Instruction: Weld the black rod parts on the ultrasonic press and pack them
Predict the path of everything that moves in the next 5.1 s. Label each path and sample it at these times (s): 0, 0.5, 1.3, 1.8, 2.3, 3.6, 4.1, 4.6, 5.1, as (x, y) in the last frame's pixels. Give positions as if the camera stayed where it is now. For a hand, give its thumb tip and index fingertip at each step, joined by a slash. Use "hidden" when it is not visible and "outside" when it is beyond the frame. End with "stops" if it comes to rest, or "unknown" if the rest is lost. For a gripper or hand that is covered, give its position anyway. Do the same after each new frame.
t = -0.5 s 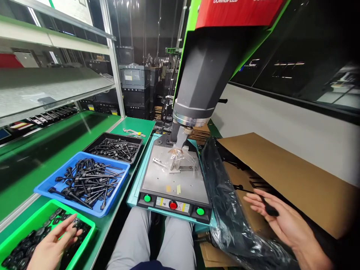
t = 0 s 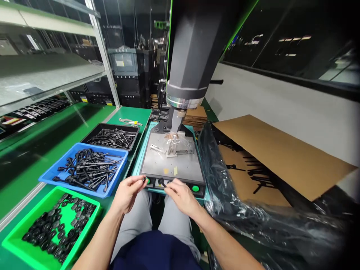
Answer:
black plastic rod with round head: (164, 183) (161, 185) (163, 182) (166, 183) (168, 182) (174, 139) stops
small black round cap: (145, 179) (157, 178) (160, 176) (161, 178) (165, 177) hidden hidden hidden hidden
left hand: (144, 181)/(143, 177) (155, 181)/(153, 177) (158, 177)/(156, 176) (160, 178)/(157, 177) (165, 178)/(162, 178) (169, 144)/(175, 136) (170, 146)/(177, 138) (175, 149)/(180, 147) (174, 150)/(178, 149)
right hand: (167, 186)/(170, 195) (161, 187)/(163, 195) (164, 184)/(162, 191) (166, 186)/(164, 192) (166, 184)/(166, 188) (172, 135)/(173, 134) (175, 135)/(174, 135) (185, 140)/(184, 139) (188, 164)/(185, 162)

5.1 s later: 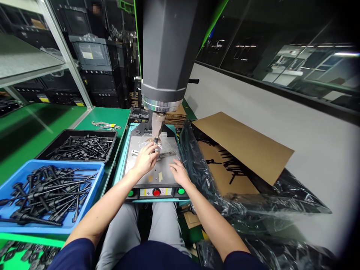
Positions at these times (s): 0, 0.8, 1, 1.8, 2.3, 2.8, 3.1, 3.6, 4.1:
black plastic rod with round head: (156, 143) (156, 143) (156, 143) (156, 143) (156, 143) (156, 143) (155, 142) (159, 169) (139, 166)
left hand: (155, 157)/(160, 155) (127, 191)/(122, 183) (127, 190)/(122, 182) (128, 189)/(120, 180) (147, 158)/(145, 148) (148, 146)/(150, 145) (148, 142)/(149, 141) (144, 163)/(143, 151) (142, 179)/(143, 179)
right hand: (172, 168)/(168, 165) (183, 190)/(188, 179) (183, 190)/(188, 180) (184, 190)/(188, 179) (169, 175)/(166, 171) (157, 146)/(159, 138) (155, 140)/(154, 138) (156, 172)/(155, 165) (151, 169)/(151, 159)

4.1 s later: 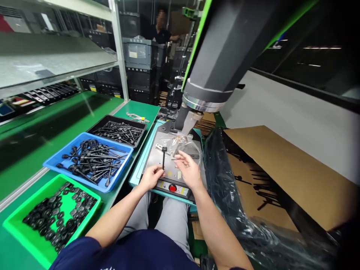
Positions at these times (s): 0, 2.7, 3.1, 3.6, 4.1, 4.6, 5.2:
black plastic rod with round head: hidden hidden (168, 188) (171, 185) (177, 178) (187, 157) (183, 141)
left hand: (164, 170)/(164, 170) (163, 182)/(160, 176) (163, 187)/(161, 182) (167, 183)/(163, 180) (173, 180)/(175, 173) (176, 154)/(182, 145) (175, 143)/(181, 136)

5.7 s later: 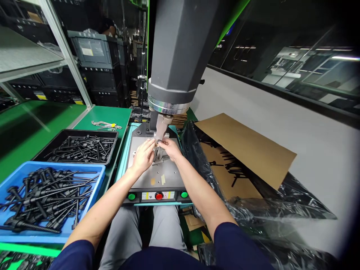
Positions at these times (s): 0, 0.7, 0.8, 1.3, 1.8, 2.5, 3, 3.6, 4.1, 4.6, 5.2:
black plastic rod with round head: (159, 146) (159, 145) (159, 145) (159, 145) (159, 145) (159, 145) (159, 145) (159, 145) (159, 145) (159, 145) (155, 184)
left hand: (152, 152)/(157, 143) (160, 163)/(165, 159) (160, 163)/(164, 159) (158, 166)/(162, 163) (140, 177)/(142, 171) (129, 196)/(125, 184) (130, 192)/(125, 183) (155, 173)/(157, 165) (155, 164)/(160, 154) (153, 154)/(156, 145) (147, 160)/(150, 150)
right hand: (159, 143)/(158, 140) (177, 148)/(177, 143) (176, 148)/(176, 144) (171, 157)/(169, 154) (183, 184)/(183, 178) (185, 193)/(190, 182) (184, 195)/(189, 182) (171, 180)/(168, 174) (161, 150)/(162, 141) (159, 143)/(158, 140) (154, 183)/(153, 177)

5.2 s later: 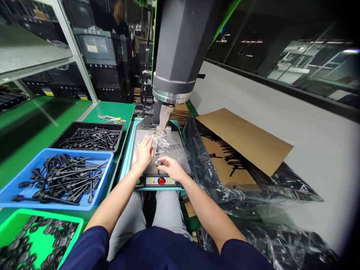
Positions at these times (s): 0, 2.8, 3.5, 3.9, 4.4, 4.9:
black plastic rod with round head: hidden (215, 158) (171, 176) (172, 178) (172, 177) (171, 151)
small black round cap: hidden (105, 194) (153, 177) (155, 179) (156, 174) hidden
clear plastic film: (159, 143) (166, 140) stops
left hand: (151, 149)/(154, 140) (114, 195)/(112, 186) (156, 182)/(154, 174) (158, 182)/(157, 175) (159, 178)/(160, 170) (163, 145)/(160, 143)
right hand: (158, 167)/(157, 162) (211, 161)/(211, 157) (175, 176)/(179, 174) (176, 178)/(180, 175) (176, 177)/(179, 176) (172, 154)/(174, 156)

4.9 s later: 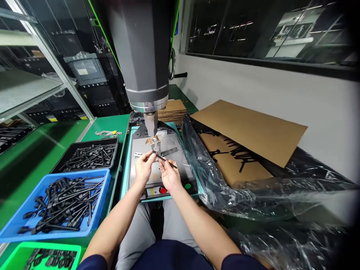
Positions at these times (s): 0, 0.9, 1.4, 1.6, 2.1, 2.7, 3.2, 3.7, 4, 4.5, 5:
black plastic rod with round head: (163, 158) (156, 141) (155, 143) stops
clear plastic film: (159, 144) (159, 144) (159, 144) (159, 144) (161, 143) (150, 145) (149, 147) (149, 148) (150, 148) (152, 146) (152, 146)
left hand: (154, 153)/(153, 151) (157, 142)/(159, 141) (152, 140)/(155, 138) (140, 141)/(140, 137) (145, 136)/(146, 137) (141, 134)/(141, 133) (137, 145)/(137, 142) (136, 149)/(137, 146) (136, 150)/(136, 147) (133, 166)/(133, 165) (139, 192)/(131, 184)
right hand: (165, 161)/(169, 162) (184, 177)/(181, 176) (181, 156)/(185, 153) (175, 147)/(180, 138) (168, 129)/(166, 129) (162, 150)/(156, 147) (167, 158)/(160, 153) (167, 162)/(159, 157) (167, 162)/(158, 157) (171, 178)/(168, 168) (189, 186)/(197, 177)

